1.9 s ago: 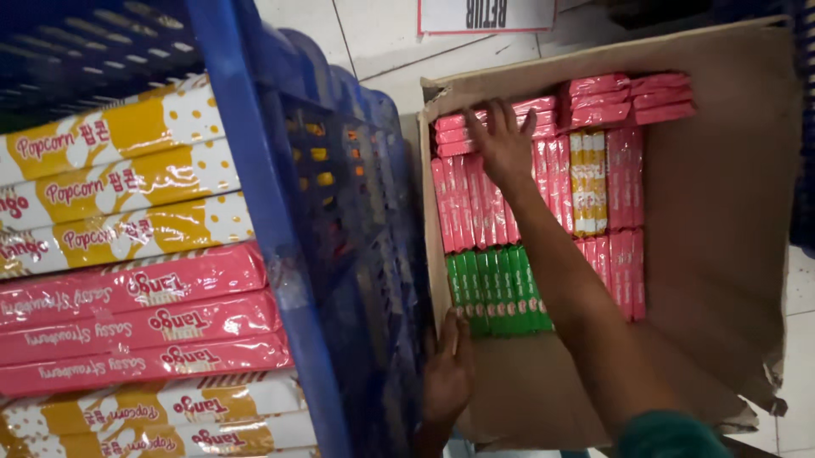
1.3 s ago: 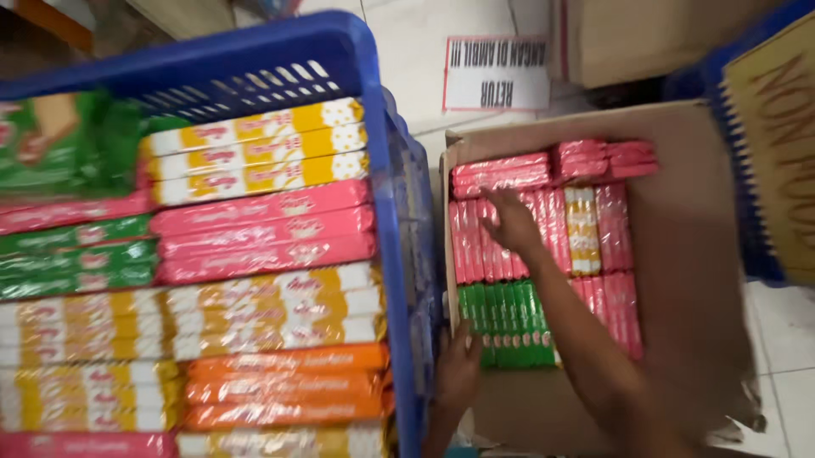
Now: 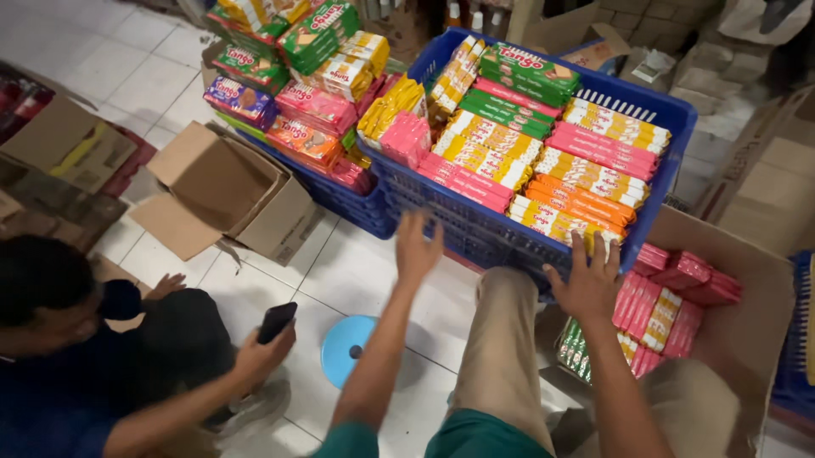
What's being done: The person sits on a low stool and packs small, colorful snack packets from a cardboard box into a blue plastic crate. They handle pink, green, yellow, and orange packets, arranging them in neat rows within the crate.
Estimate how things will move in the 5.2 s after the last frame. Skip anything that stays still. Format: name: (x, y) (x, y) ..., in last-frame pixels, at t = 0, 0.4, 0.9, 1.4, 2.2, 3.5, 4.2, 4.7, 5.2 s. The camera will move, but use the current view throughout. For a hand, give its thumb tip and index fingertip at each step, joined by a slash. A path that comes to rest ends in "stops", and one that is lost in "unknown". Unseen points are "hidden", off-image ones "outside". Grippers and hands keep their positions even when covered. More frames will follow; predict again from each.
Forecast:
bundle of pink wafer packets: (406, 137) (421, 139) (418, 136) (476, 85) (704, 356) (633, 265) stops
left hand: (440, 224)/(432, 217) (407, 149)/(435, 135) (404, 150)/(434, 119) (426, 103)/(479, 40) (674, 407)/(691, 429) (559, 330)/(574, 317) (561, 329)/(587, 317) (582, 329)/(590, 307) (447, 209)/(442, 204)
right hand: (547, 271)/(576, 235) (546, 272)/(571, 234) (544, 286)/(569, 241) (538, 285)/(566, 241) (709, 360)/(674, 342) (628, 259)/(645, 290) (622, 284)/(627, 296) (631, 265)/(653, 241) (537, 271)/(551, 230)

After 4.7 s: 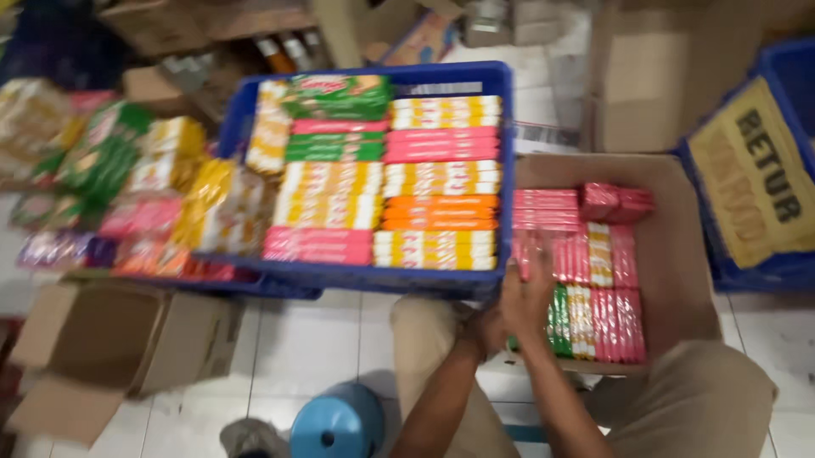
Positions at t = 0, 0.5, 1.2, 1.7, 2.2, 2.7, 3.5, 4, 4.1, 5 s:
bundle of yellow and white wafer packets: (216, 207) (216, 207) (219, 193) (135, 170) (483, 327) (612, 344) (553, 242) (548, 234) stops
left hand: (519, 324)/(517, 298) (311, 281)/(300, 280) (231, 221)/(182, 199) (170, 190)/(93, 154) (502, 384)/(522, 372) (564, 353)/(580, 325) (505, 321)/(505, 302) (519, 313)/(515, 294) (521, 305)/(516, 287) (428, 376)/(423, 353)
right hand: (514, 263)/(523, 230) (430, 306)/(423, 260) (434, 314)/(425, 254) (423, 322)/(422, 255) (613, 282)/(555, 243) (630, 318)/(613, 323) (556, 228)/(588, 239) (527, 233)/(564, 229) (538, 237)/(560, 235) (358, 254)/(366, 237)

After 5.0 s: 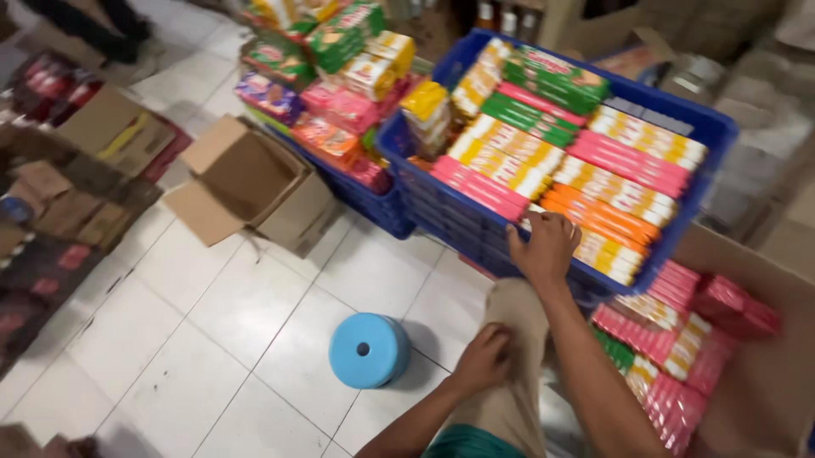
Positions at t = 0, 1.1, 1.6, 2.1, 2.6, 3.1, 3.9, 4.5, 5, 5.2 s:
bundle of yellow and white wafer packets: (428, 117) (441, 109) (464, 80) (645, 266) (733, 393) (662, 373) (642, 321) (642, 327) (628, 353) (627, 351)
left hand: (505, 359)/(512, 339) (449, 125)/(430, 89) (468, 109)/(449, 62) (641, 255)/(645, 182) (633, 367)/(650, 335) (574, 360)/(589, 342) (586, 365)/(608, 345) stops
right hand: (511, 227)/(524, 217) (494, 219)/(519, 219) (491, 231)/(515, 219) (633, 334)/(672, 248) (722, 424)/(764, 396) (649, 384)/(661, 351) (637, 324)/(636, 302) (629, 326)/(632, 307) (612, 361)/(616, 336) (615, 326)/(637, 312)

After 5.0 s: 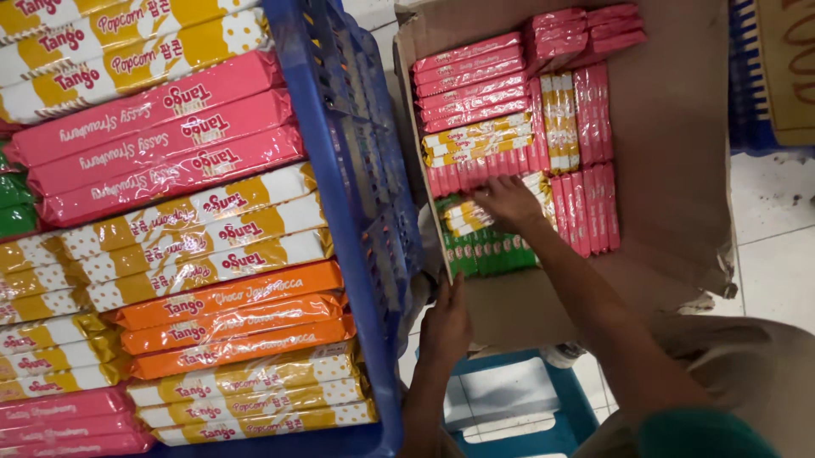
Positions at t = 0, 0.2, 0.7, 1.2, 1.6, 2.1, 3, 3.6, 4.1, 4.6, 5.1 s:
bundle of pink wafer packets: (474, 103) (474, 103) (474, 103) (474, 103) (474, 103) (474, 103) (474, 103) (474, 103) (474, 103) (472, 114) (503, 159)
bundle of yellow and white wafer packets: (478, 139) (478, 139) (480, 146) (523, 153) (521, 157) (521, 157) (520, 160) (482, 243) (488, 251) stops
bundle of yellow and white wafer packets: (495, 207) (493, 208) (493, 208) (493, 208) (495, 212) (451, 236) (458, 254) stops
left hand: (463, 313)/(462, 273) (462, 311)/(462, 270) (461, 319)/(460, 270) (460, 315)/(458, 270) (456, 314)/(452, 273) (447, 319)/(439, 280) (448, 328)/(442, 282) (454, 321)/(444, 280) (457, 328)/(446, 280) (445, 328)/(446, 279) (449, 332)/(448, 281)
right hand: (489, 224)/(472, 198) (458, 215)/(467, 167) (467, 156)/(463, 133) (499, 178)/(506, 139) (484, 217)/(472, 197) (438, 252)/(468, 230) (513, 179)/(501, 141) (465, 254)/(499, 240) (478, 206)/(497, 187) (461, 136)/(453, 95) (495, 188)/(521, 148)

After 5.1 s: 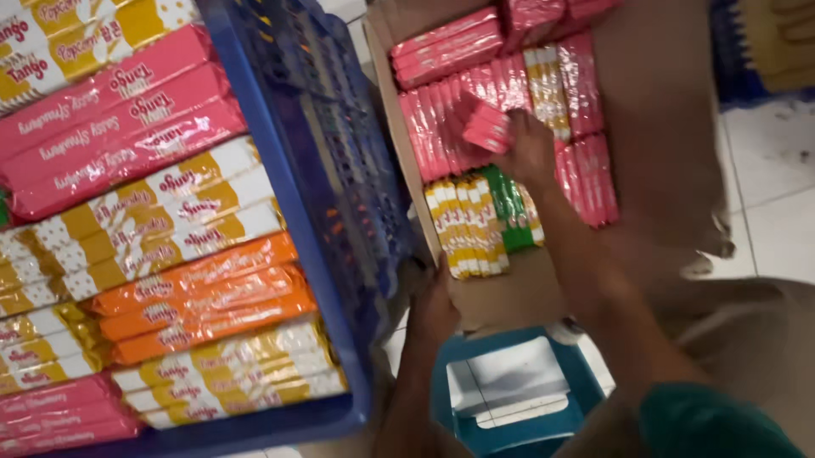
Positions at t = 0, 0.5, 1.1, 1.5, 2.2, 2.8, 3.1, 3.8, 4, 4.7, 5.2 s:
bundle of pink wafer packets: (490, 127) (513, 196) (511, 210) stops
left hand: (447, 304)/(442, 253) (455, 295)/(449, 244) (469, 266)/(462, 233) (478, 336)/(469, 318) outside outside outside outside outside (46, 381)/outside outside
right hand: (485, 157)/(507, 113) (496, 214)/(520, 184) (445, 239)/(456, 204) (209, 426)/(185, 412) (219, 385)/(182, 322) (206, 405)/(177, 331) (209, 400)/(179, 334) (191, 414)/(152, 344) (196, 409)/(159, 341) (188, 420)/(137, 390) (184, 422)/(137, 398)

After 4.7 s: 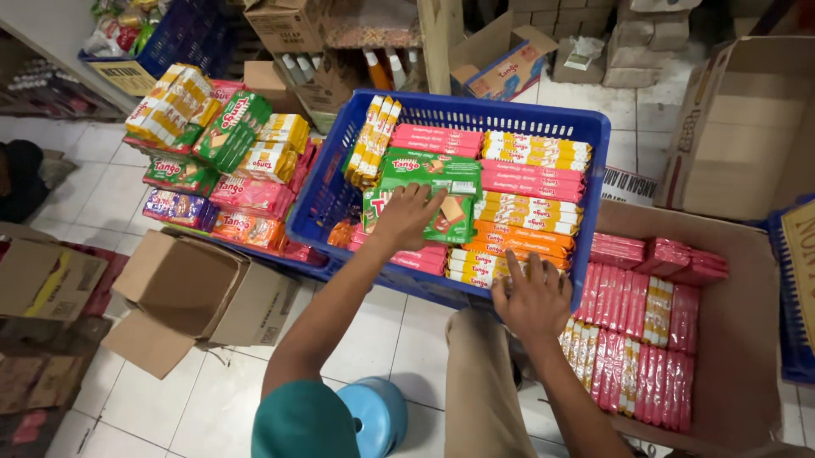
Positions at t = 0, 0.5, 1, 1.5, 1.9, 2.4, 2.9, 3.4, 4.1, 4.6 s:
bundle of green wafer packets: (422, 204) (427, 225) (463, 259) (534, 308) (583, 358) (634, 392) (698, 371) (656, 357) (642, 362) (646, 370)
left hand: (421, 243)/(447, 190) (441, 232)/(452, 206) (479, 286)/(419, 226) (524, 341)/(486, 245) (581, 350)/(533, 269) (634, 375)/(615, 332) (577, 373)/(576, 341) (542, 384)/(557, 352) (543, 385)/(553, 350) (574, 365)/(568, 355)
right hand: (500, 277)/(509, 251) (501, 277)/(510, 253) (508, 297)/(534, 242) (573, 283)/(586, 251) (597, 276)/(586, 260) (661, 392)/(640, 383) (680, 366)/(697, 356) (643, 363)/(681, 354) (609, 380)/(648, 369) (589, 295)/(597, 281)

